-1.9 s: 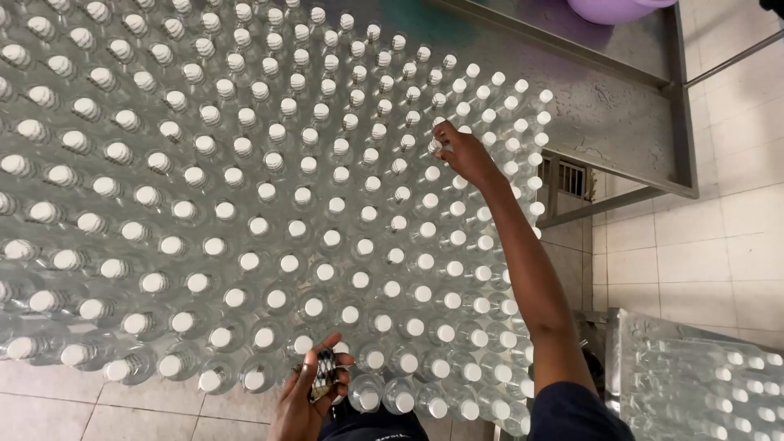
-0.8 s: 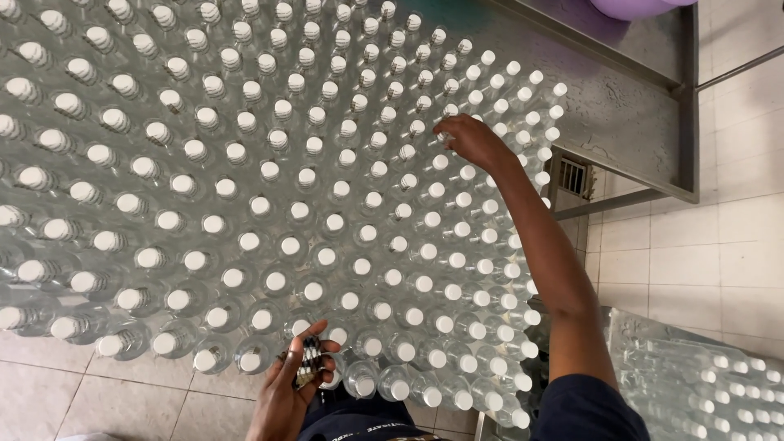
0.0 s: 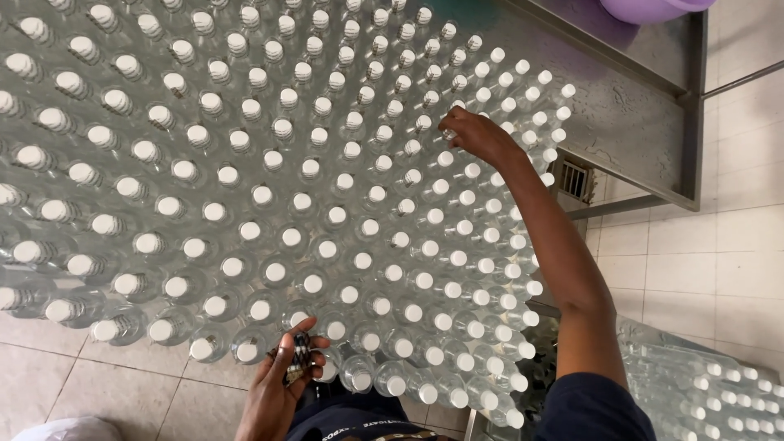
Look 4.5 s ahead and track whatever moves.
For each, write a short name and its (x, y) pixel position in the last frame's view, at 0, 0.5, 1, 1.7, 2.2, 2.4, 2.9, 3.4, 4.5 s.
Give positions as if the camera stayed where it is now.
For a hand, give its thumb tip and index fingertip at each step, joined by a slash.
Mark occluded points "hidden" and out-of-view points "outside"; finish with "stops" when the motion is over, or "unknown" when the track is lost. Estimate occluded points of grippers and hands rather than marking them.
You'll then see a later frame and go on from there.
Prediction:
bunch of black printed neck seals: (299, 356) (303, 356) (336, 345) (377, 384) (343, 369) (334, 364) (353, 356) (349, 390) outside
clear printed neck seal: hidden hidden hidden (380, 356) (449, 148) (444, 147) (444, 159) stops
left hand: (285, 336)/(311, 322) (287, 338)/(314, 324) (326, 325)/(356, 308) (372, 367)/(399, 369) (337, 353)/(362, 336) (328, 346)/(351, 329) (347, 340)/(368, 326) (339, 374)/(360, 352) outside/(480, 438)
right hand: (450, 128)/(442, 136) (455, 144)/(441, 131) (452, 154)/(444, 136) (382, 365)/(379, 347) (449, 154)/(446, 145) (445, 149)/(441, 142) (438, 169)/(447, 145) (459, 176)/(462, 147) (497, 293)/(511, 272)

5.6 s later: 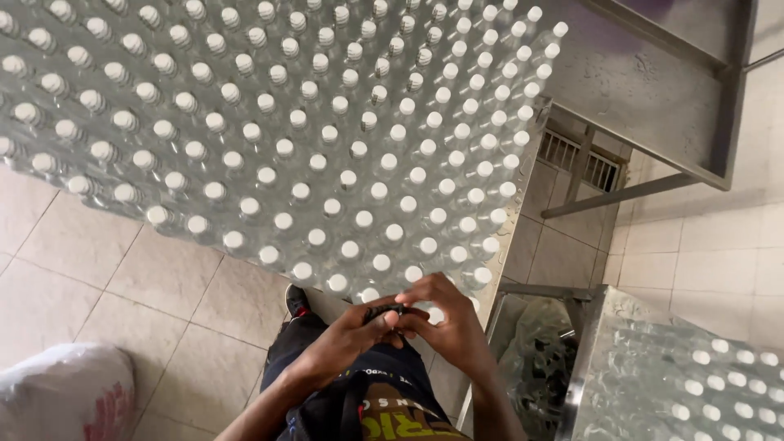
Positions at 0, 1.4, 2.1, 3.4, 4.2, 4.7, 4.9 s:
bunch of black printed neck seals: (385, 316) (277, 264) (273, 253) (301, 231) (298, 238) (282, 238) (282, 234)
clear printed neck seal: hidden (410, 95) (407, 103) (392, 82) (392, 82) hidden hidden
clear printed neck seal: hidden hidden hidden (325, 195) (377, 130) (396, 122) (396, 128)
left hand: (398, 314)/(419, 306) (267, 244)/(297, 238) (262, 233)/(295, 229) (291, 210)/(326, 209) (287, 219)/(320, 219) (271, 216)/(305, 216) (271, 212)/(306, 213)
right hand: (399, 314)/(400, 301) (415, 87)/(409, 83) (406, 109)/(409, 100) (324, 207)/(330, 190) (377, 130)/(377, 120) (395, 126)/(394, 119) (394, 134)/(398, 133)

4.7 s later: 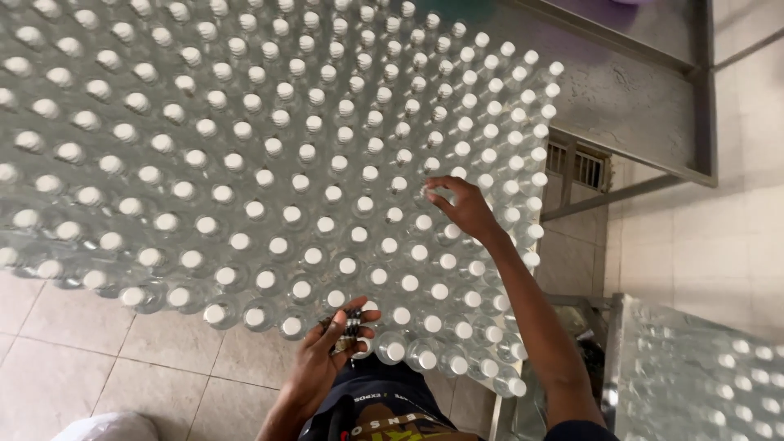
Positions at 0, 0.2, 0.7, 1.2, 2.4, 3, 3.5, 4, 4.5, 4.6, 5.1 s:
bunch of black printed neck seals: (349, 331) (350, 327) (336, 336) (346, 340) (365, 341) (383, 332) (372, 338) (358, 343) (359, 343) (361, 341) (367, 341)
clear printed neck seal: hidden hidden hidden hidden hidden (393, 312) (423, 241) (431, 204) (427, 214) stops
left hand: (339, 313)/(364, 302) (340, 311)/(365, 300) (325, 321)/(351, 306) (335, 325)/(361, 310) (372, 335)/(394, 340) (379, 322)/(405, 315) (368, 323)/(387, 311) (348, 335)/(368, 315) (349, 332)/(371, 315) (348, 332)/(369, 314) (357, 329)/(376, 315)
right hand: (429, 196)/(426, 188) (426, 201)/(429, 198) (429, 202)/(419, 183) (420, 206)/(413, 195) (370, 346)/(366, 331) (392, 319)/(390, 303) (428, 242)/(424, 228) (439, 207)/(436, 197) (429, 217)/(424, 206) (431, 221)/(426, 208) (433, 231)/(434, 223)

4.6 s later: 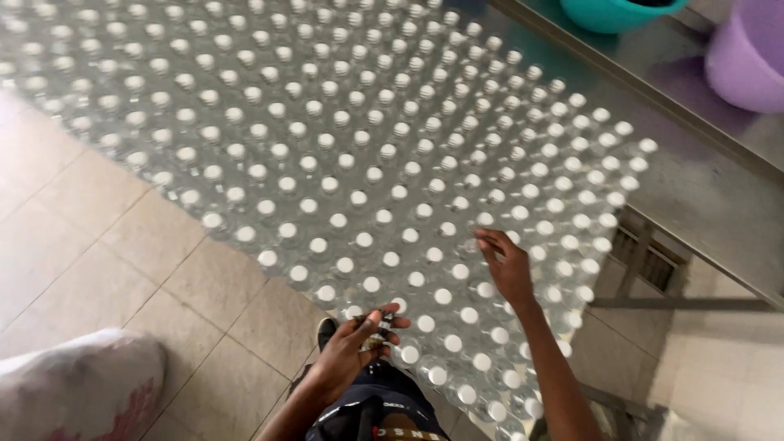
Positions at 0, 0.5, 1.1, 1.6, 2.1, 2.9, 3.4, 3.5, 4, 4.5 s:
bunch of black printed neck seals: (382, 328) (388, 332) (374, 350) (335, 408) (357, 434) (453, 433) outside outside outside outside
clear printed neck seal: hidden hidden hidden hidden hidden (473, 413) (458, 257) (462, 261) (458, 262) (464, 266)
left hand: (375, 314)/(397, 308) (383, 316)/(403, 312) (369, 336)/(392, 326) (329, 396)/(357, 379) (366, 438)/outside (460, 434)/(478, 416) outside/(432, 423) outside/(431, 423) outside/(417, 422) outside/(399, 411)
right hand: (480, 245)/(478, 233) (479, 258)/(481, 252) (473, 252)/(468, 239) (460, 299)/(456, 274) outside/(363, 425) (474, 423)/(471, 401) (458, 263)/(454, 250) (464, 266)/(458, 254) (458, 262)/(464, 257) (464, 269)/(461, 267)

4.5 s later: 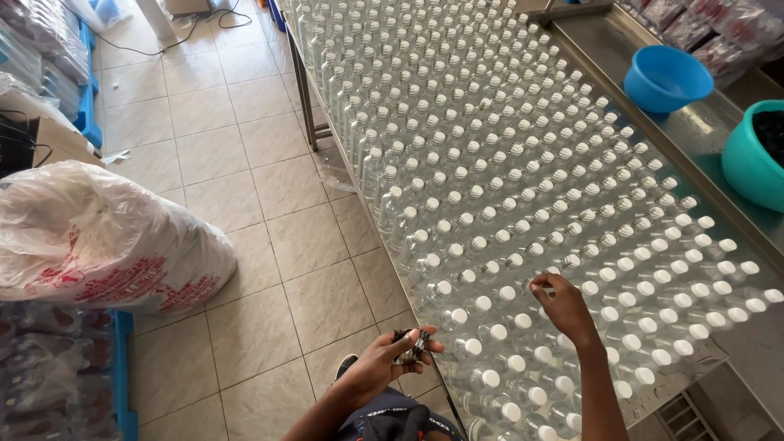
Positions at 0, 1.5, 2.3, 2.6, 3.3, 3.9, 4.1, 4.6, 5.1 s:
bunch of black printed neck seals: (414, 348) (427, 354) (469, 379) (477, 388) (468, 359) (432, 350) (423, 343) (415, 314) (417, 305)
clear printed neck seal: hidden hidden hidden hidden hidden hidden (445, 339) (506, 277) (514, 287)
left hand: (417, 333)/(437, 332) (429, 336)/(451, 339) (474, 362)/(489, 364) (480, 368)/(500, 372) (471, 343)/(494, 348) (441, 356)/(448, 378) (433, 344)/(445, 366) (419, 299)/(439, 313) (421, 287)/(441, 294)
right hand: (534, 287)/(532, 287) (695, 401)/(701, 396) (555, 412)/(591, 404) (570, 417)/(581, 403) (661, 439)/(667, 434) (438, 354)/(443, 340) (439, 348)/(448, 336) (507, 281)/(507, 273) (510, 292)/(515, 282)

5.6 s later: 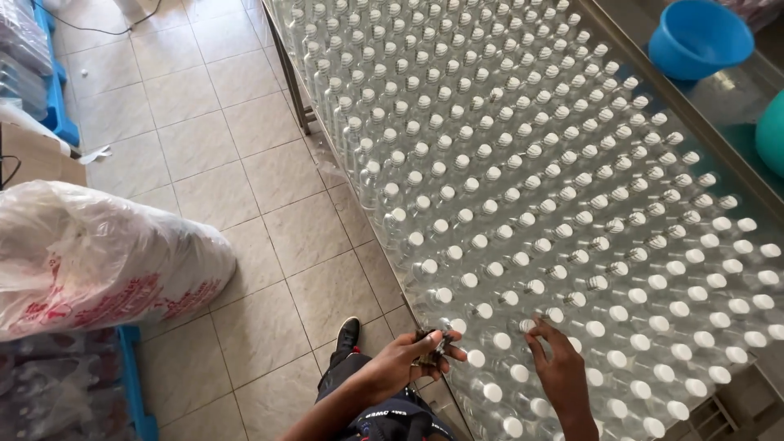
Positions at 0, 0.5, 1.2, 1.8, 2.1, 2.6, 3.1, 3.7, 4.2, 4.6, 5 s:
bunch of black printed neck seals: (434, 350) (396, 303) (426, 320) (474, 366) (475, 368) (453, 342) (458, 342) (455, 355) (447, 344) (438, 342) (447, 355)
clear printed neck seal: hidden hidden hidden hidden (507, 366) (509, 337) (504, 339) (509, 334) stops
clear printed neck seal: hidden hidden hidden hidden hidden hidden hidden (476, 361) (486, 349) (480, 348) (477, 350)
left hand: (437, 334)/(459, 339) (403, 283)/(427, 295) (428, 302)/(449, 319) (484, 366)/(497, 375) (488, 360)/(500, 373) (458, 327)/(476, 334) (465, 328)/(481, 338) (470, 358)/(477, 373) (462, 339)/(470, 346) (450, 335)/(462, 339) (457, 359)/(467, 344)
right hand: (528, 340)/(530, 334) (526, 338)/(533, 320) (518, 327)/(527, 309) (485, 373)/(497, 354) (501, 372)/(512, 361) (506, 343)/(509, 333) (497, 347)/(508, 340) (472, 364)/(482, 353) (488, 352)/(493, 342) (486, 356)/(488, 348) (477, 360)/(480, 356)

